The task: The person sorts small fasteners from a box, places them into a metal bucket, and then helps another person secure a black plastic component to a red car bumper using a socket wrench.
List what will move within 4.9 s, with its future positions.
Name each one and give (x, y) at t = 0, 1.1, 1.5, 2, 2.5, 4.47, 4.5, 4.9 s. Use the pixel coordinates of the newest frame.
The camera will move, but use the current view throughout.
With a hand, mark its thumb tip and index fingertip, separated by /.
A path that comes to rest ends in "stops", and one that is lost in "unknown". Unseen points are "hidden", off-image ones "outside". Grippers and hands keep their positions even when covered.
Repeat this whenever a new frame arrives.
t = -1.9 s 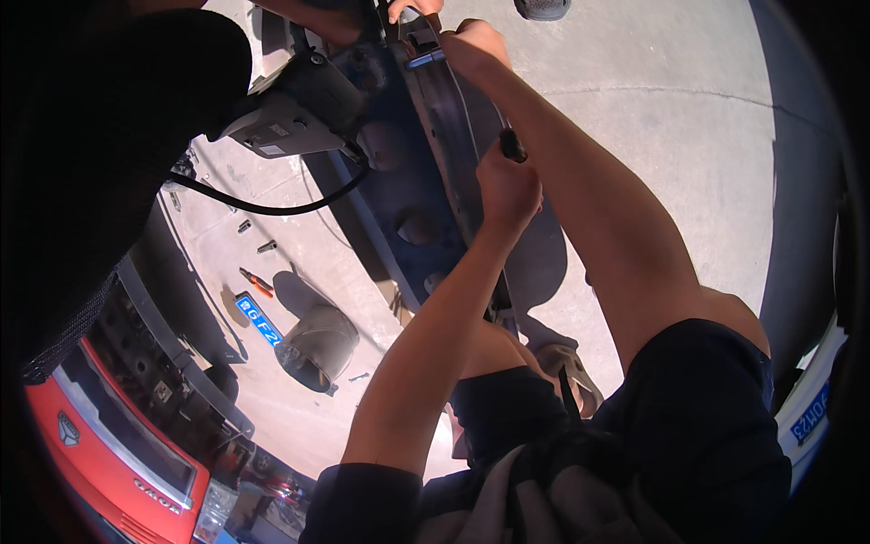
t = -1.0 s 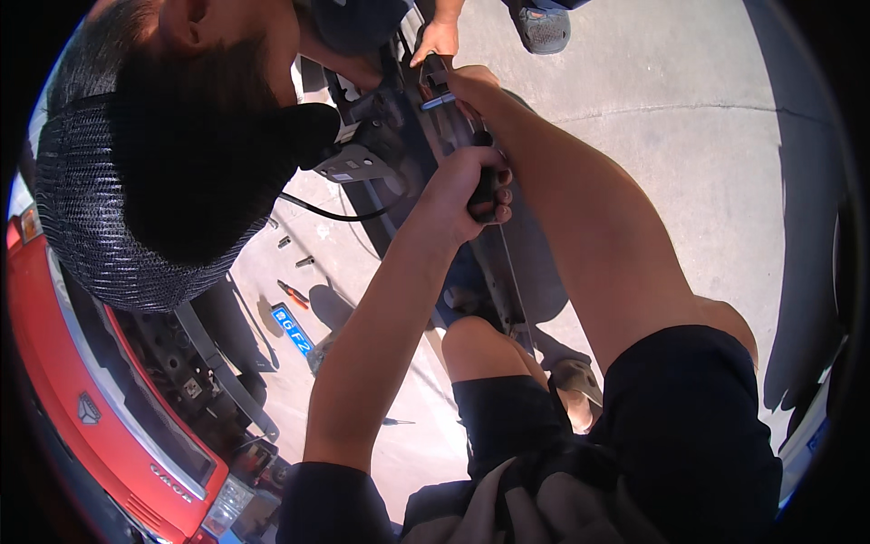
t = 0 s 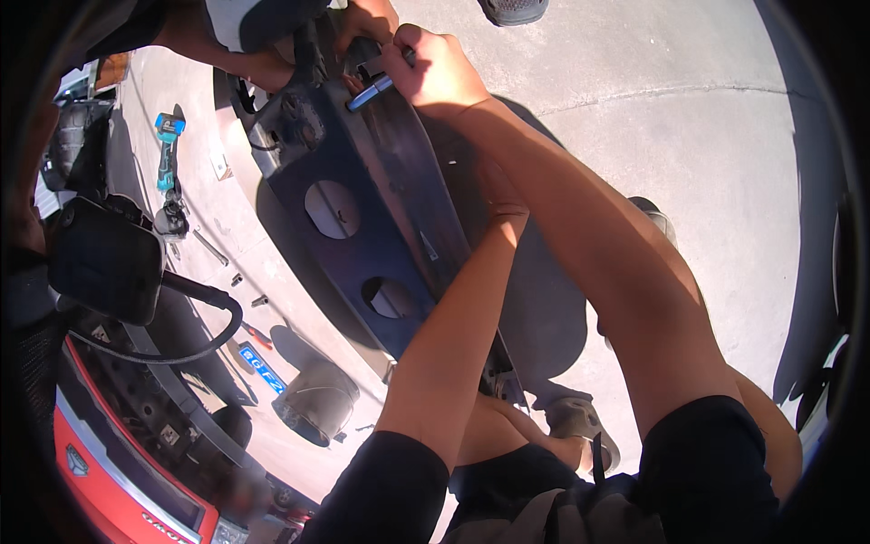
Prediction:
socket wrench with black handle: (377, 90) (392, 91) (464, 155) (507, 159) (492, 146) (485, 162) (488, 154) (481, 125)
left hand: (526, 143)/(501, 131) (534, 145)/(507, 141) (516, 129)/(510, 129) (557, 180)/(519, 178) (541, 202)/(526, 190) (528, 218)/(507, 199) (528, 209)/(509, 190) (532, 126)/(520, 126)
right hand: (384, 52)/(391, 51) (406, 50)/(414, 55) (423, 71)/(424, 90) (439, 66)/(448, 71) (431, 63)/(440, 83) (400, 76)/(422, 77) (394, 68)/(417, 67) (377, 91)/(397, 72)

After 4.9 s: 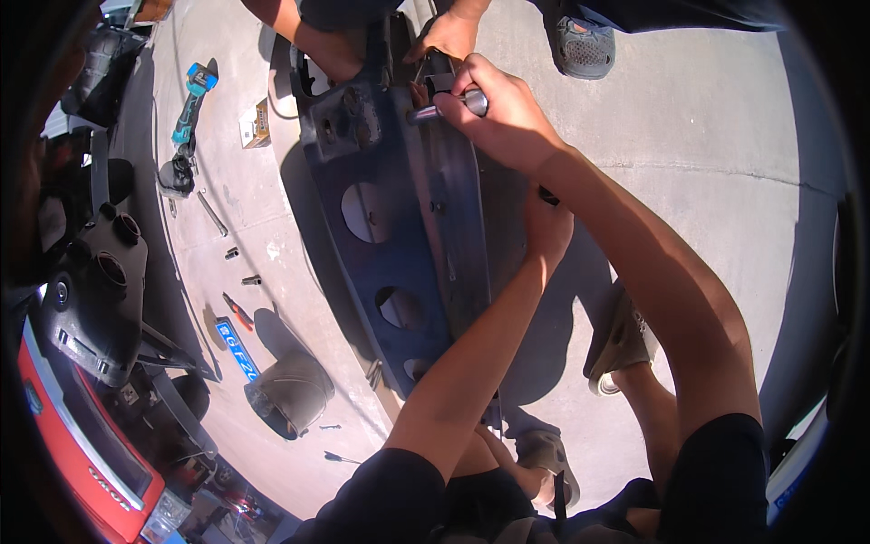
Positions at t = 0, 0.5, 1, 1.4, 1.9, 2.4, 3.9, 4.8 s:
socket wrench with black handle: (523, 160) (480, 147) (513, 209) (524, 156) (512, 170) (529, 189) (571, 180) (713, 309)
left hand: (567, 170)/(553, 166) (522, 99)/(531, 128) (537, 252)/(530, 259) (567, 182)/(554, 174) (545, 263)/(538, 260) (548, 246)/(547, 250) (469, 304)/(428, 269) (470, 293)/(380, 258)
right hand: (438, 104)/(461, 90) (458, 96)/(461, 104) (454, 97)/(475, 107) (441, 102)/(465, 106) (459, 93)/(475, 107) (455, 109)/(488, 104) (503, 98)/(528, 113) (695, 275)/(701, 252)

